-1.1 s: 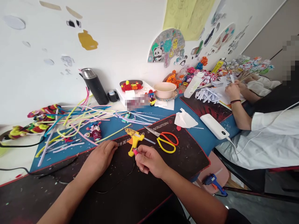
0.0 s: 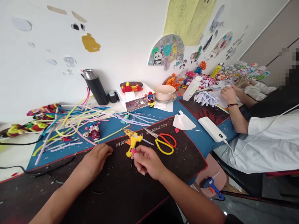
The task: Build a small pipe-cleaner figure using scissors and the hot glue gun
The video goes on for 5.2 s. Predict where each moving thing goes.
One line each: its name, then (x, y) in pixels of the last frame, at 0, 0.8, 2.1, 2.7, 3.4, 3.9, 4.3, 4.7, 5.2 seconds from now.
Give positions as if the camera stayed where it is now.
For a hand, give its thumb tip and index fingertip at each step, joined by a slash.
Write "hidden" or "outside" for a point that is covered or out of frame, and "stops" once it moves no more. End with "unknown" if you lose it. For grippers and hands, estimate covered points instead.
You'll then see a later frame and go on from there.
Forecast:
pink lighter: (134, 151) (133, 152) (131, 153) (128, 155) (102, 158) (108, 155) (112, 161) (112, 166) (112, 165)
small black pipe-cleaner piece: hidden hidden (94, 145) (93, 152) (90, 164) (78, 165) (75, 166) (69, 164) (73, 159)
left hand: (109, 151)/(111, 154) (97, 144)/(99, 148) (89, 146)/(90, 146) (94, 154)/(90, 154) (94, 167)/(93, 163) (77, 165)/(78, 160) (73, 167)/(72, 162) (59, 163)/(66, 159) (66, 160)/(65, 154)
right hand: (133, 153)/(134, 158) (132, 154)/(134, 158) (129, 156)/(132, 159) (126, 158)/(130, 159) (85, 169)/(100, 162) (94, 161)/(108, 159) (101, 166)/(113, 165) (100, 172)/(112, 170) (101, 172)/(113, 169)

